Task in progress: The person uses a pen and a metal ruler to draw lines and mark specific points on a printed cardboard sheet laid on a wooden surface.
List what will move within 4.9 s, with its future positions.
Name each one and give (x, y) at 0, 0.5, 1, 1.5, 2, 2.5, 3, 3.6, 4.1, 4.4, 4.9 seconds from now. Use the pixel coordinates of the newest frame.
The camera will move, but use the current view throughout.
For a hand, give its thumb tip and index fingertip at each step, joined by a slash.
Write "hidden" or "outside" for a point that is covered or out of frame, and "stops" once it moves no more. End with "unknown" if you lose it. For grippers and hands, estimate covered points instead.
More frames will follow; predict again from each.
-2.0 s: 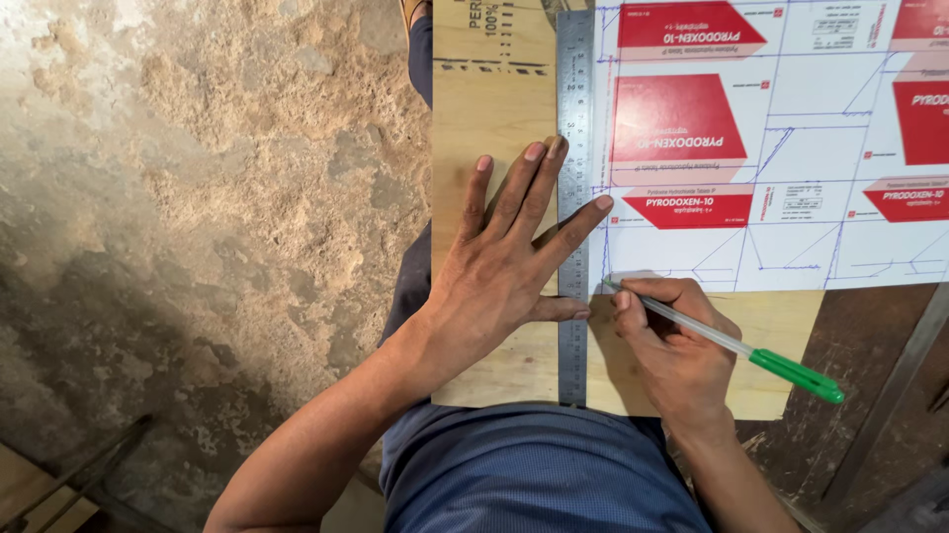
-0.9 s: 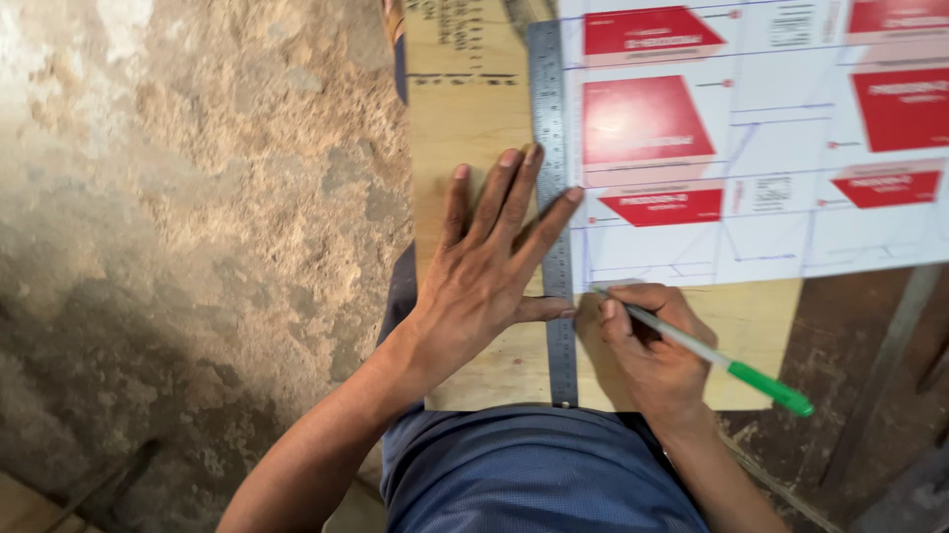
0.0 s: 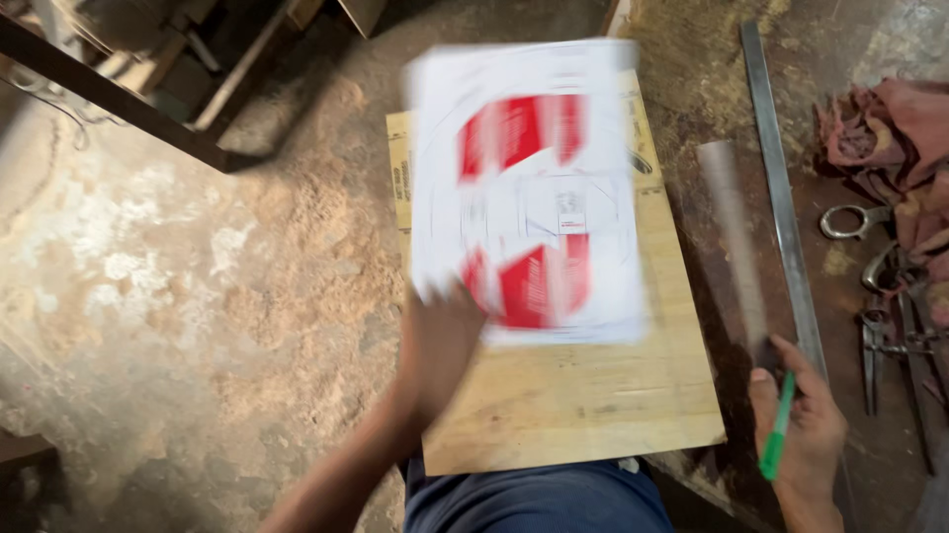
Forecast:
green-capped ballpoint pen: (780, 419) (681, 456) (662, 411) (656, 386) (649, 383) (651, 383) (646, 342) (640, 338) (658, 362) (664, 359) (650, 336)
short steel ruler: (738, 259) (638, 299) (543, 317) (546, 296) stops
red and white printed cardboard sheet: (526, 195) (455, 261) (420, 284) (416, 279) (416, 268) stops
left hand: (483, 315)/(464, 269) (539, 358)/(530, 282) (568, 386)/(552, 303) (569, 370)/(560, 291) (568, 368)/(559, 285) (566, 363)/(560, 283) (566, 368)/(562, 286) stops
right hand: (756, 372)/(777, 342) (646, 397)/(662, 358) (613, 368)/(615, 348) (587, 359)/(591, 347) (585, 356)/(588, 344) (586, 359)/(589, 346) (581, 325)/(583, 310) (574, 318)/(580, 304) (586, 351)/(589, 337) (587, 344)/(591, 332) (579, 325)/(582, 311)

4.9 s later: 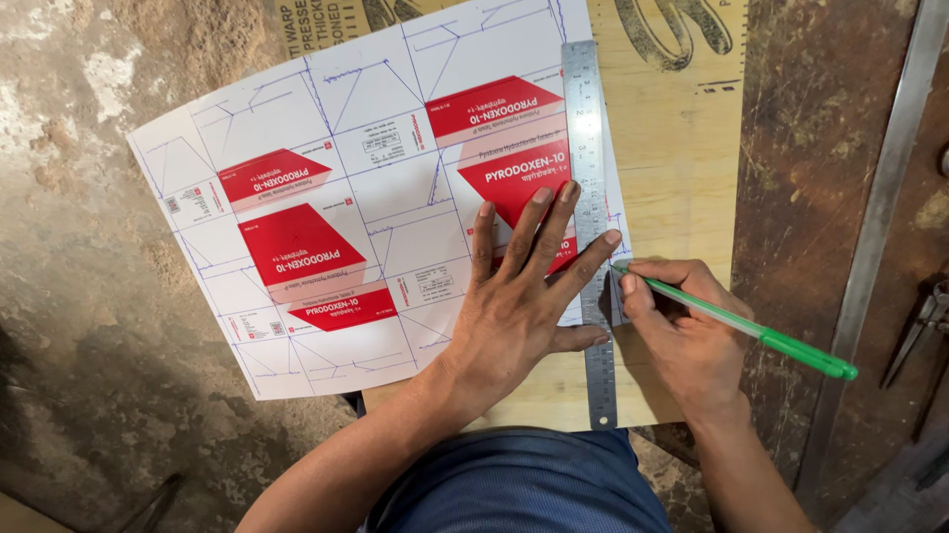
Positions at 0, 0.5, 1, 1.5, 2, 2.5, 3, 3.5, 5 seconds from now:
green-capped ballpoint pen: (734, 321) (742, 339) (746, 359) (734, 375) (788, 389) (754, 393) (666, 363) (662, 370) (658, 307)
short steel ruler: (592, 235) (589, 232) (589, 228) (590, 229) (438, 254) (546, 195) (510, 209) stops
red and white printed cardboard sheet: (394, 195) (389, 197) (393, 194) (390, 196) (388, 208) (516, 158) (515, 157) (512, 158) (505, 156)
left hand: (601, 344)/(616, 237) (601, 344)/(614, 234) (602, 342)/(616, 232) (602, 339)/(612, 232) (478, 345)/(449, 243) (574, 294)/(551, 184) (548, 334)/(527, 224) stops
right hand: (629, 286)/(636, 267) (633, 306)/(643, 290) (637, 323)/(646, 307) (640, 329)/(647, 311) (689, 335)/(697, 322) (643, 336)/(655, 316) (572, 326)/(579, 306) (571, 326)/(577, 307) (567, 282)/(570, 257)

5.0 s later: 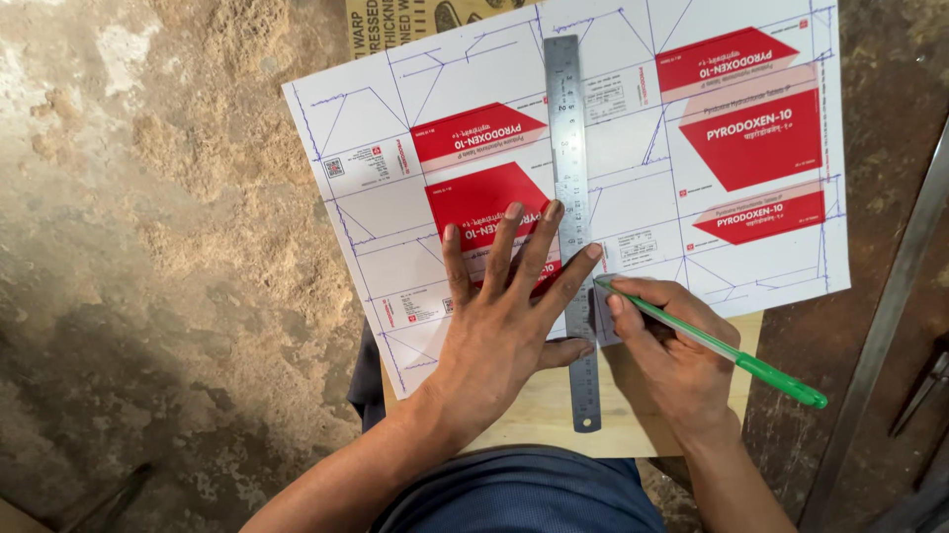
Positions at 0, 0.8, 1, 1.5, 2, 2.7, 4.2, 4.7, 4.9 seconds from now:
green-capped ballpoint pen: (712, 342) (714, 356) (713, 353) (726, 377) (732, 396) (621, 498) hidden outside outside
short steel ruler: (574, 234) (569, 282) (566, 279) (570, 275) (579, 277) outside outside outside outside
red and white printed cardboard sheet: (578, 181) (580, 193) (580, 186) (578, 185) (584, 176) (615, 191) (466, 198) (566, 299) (547, 324)
long dark metal straightedge: (887, 318) (887, 318) (887, 318) (887, 318) (887, 318) (887, 318) (887, 318) outside outside
left hand: (590, 354)/(594, 251) (591, 365)/(595, 261) (594, 365)/(596, 260) (591, 364)/(596, 256) (593, 357)/(600, 251) (532, 341)/(493, 249) outside (542, 309)/(545, 272) (326, 302)/(266, 255)
right hand: (619, 309)/(624, 284) (615, 317)/(622, 295) (615, 315)/(621, 295) (621, 340)/(624, 320) (627, 358)/(634, 337) (585, 408)/(590, 384) (934, 283)/outside outside outside

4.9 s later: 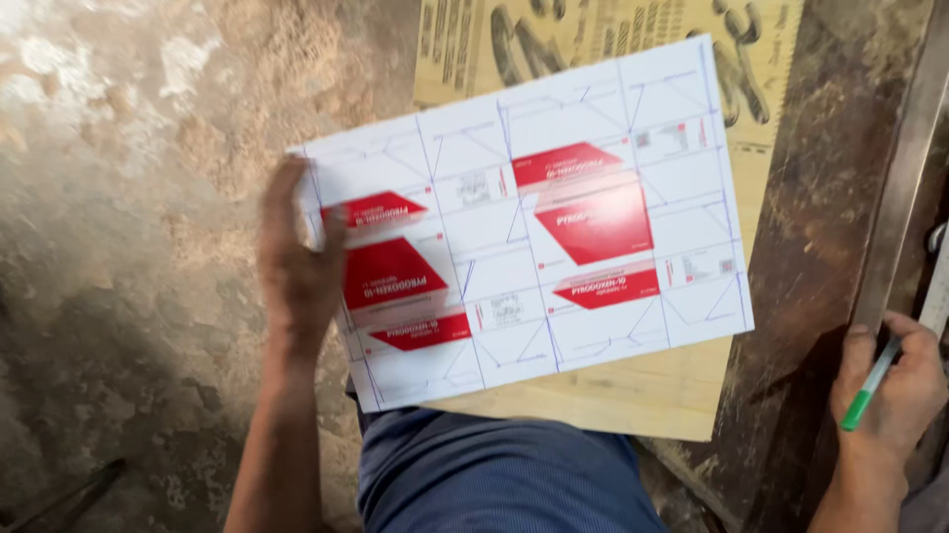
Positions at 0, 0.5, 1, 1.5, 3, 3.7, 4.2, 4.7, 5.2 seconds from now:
green-capped ballpoint pen: (873, 379) (781, 397) (671, 389) (647, 411) (640, 412) (633, 409) (628, 409) (619, 412) (618, 414)
red and white printed cardboard sheet: (526, 237) (497, 219) (493, 215) (486, 217) (482, 194) (480, 186) (468, 188) (454, 191) (452, 191)
long dark metal straightedge: (899, 200) (739, 110) (570, 167) (576, 163) (589, 181) (587, 174) (582, 176) (576, 179) (573, 180)
left hand: (352, 204)/(312, 155) (294, 223)/(273, 175) (314, 205)/(245, 152) (594, 234)/(557, 112) (598, 246)/(550, 103) (598, 244)/(549, 99) (597, 245)/(548, 98) (592, 250)/(547, 101) (591, 251)/(544, 103)
right hand: (866, 321)/(889, 318) (746, 324)/(763, 289) (643, 332)/(645, 305) (603, 384)/(623, 359) (591, 373)/(620, 343) (589, 371)/(611, 345) (584, 373)/(605, 345) (576, 378)/(598, 350) (578, 379)/(598, 352)

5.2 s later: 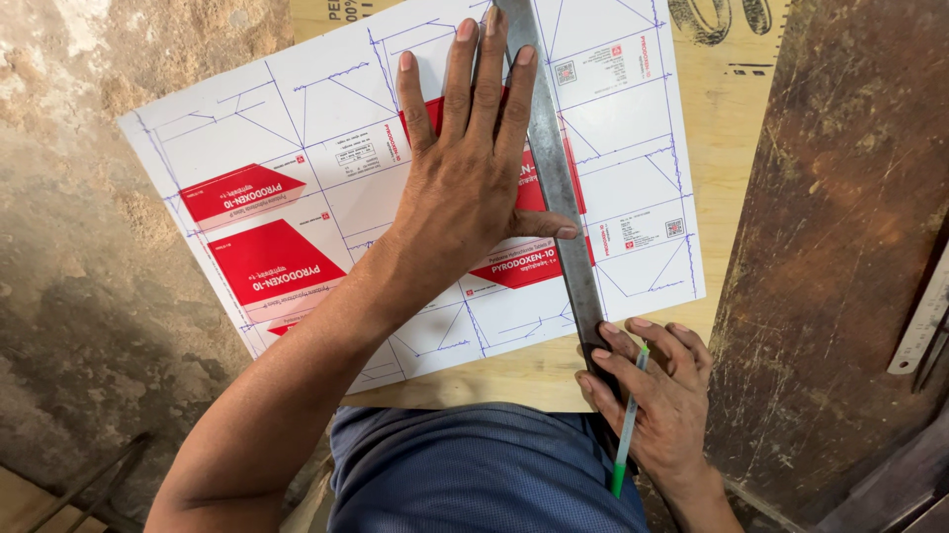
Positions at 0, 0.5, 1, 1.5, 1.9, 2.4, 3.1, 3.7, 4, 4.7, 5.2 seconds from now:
green-capped ballpoint pen: (629, 420) (641, 399) (645, 397) (629, 426) (629, 427) (627, 420) (628, 420) (752, 349) (671, 39) outside (645, 23)
red and white printed cardboard sheet: (421, 184) (429, 206) (424, 207) (426, 190) (433, 189) (428, 181) (431, 184) (446, 216) (445, 209) stops
long dark metal straightedge: (553, 170) (539, 125) (542, 126) (552, 174) (552, 179) (549, 170) (550, 174) (549, 158) (552, 142) (544, 132) (544, 140)
right hand: (584, 380)/(604, 352) (596, 373)/(612, 351) (597, 374)/(615, 350) (582, 380)/(603, 356) (583, 380)/(602, 358) (579, 379)/(600, 357) (581, 377)/(601, 357) (708, 293)/(697, 228) (588, 32)/(599, 8) (544, 12)/outside (546, 43)/(545, 26)

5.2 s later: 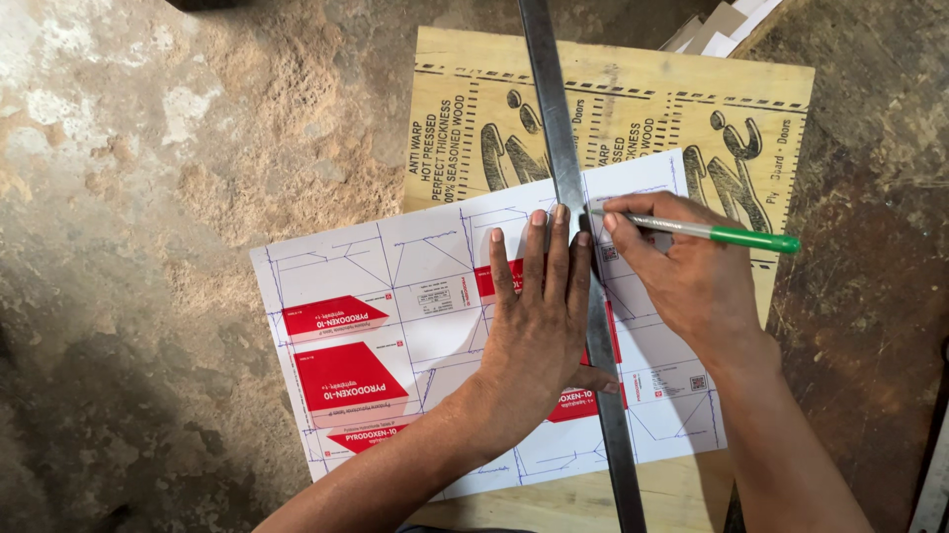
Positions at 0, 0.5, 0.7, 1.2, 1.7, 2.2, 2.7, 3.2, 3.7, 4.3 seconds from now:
green-capped ballpoint pen: (692, 230) (703, 246) (709, 250) (807, 415) outside (721, 477) (725, 470) (736, 503) (736, 510) outside
red and white printed cardboard sheet: (492, 333) (491, 335) (492, 334) (488, 325) (501, 291) (502, 290) (502, 287) (496, 284) (493, 286) (501, 295)
left hand: (612, 394)/(575, 239) (611, 395)/(576, 240) (611, 397)/(577, 242) (608, 398)/(572, 240) (600, 362)/(600, 281) (619, 453)/(600, 325) (620, 450)/(602, 322) (623, 449)/(599, 321) (619, 451)/(599, 322) (425, 374)/(362, 310)
right hand: (611, 227)/(609, 212) (617, 247)/(615, 234) (617, 249)/(614, 237) (693, 361)/(691, 344) (632, 512)/(620, 480) (656, 429)/(655, 404) (654, 419)/(659, 402) (656, 449)/(662, 433) (651, 455)/(662, 444) outside

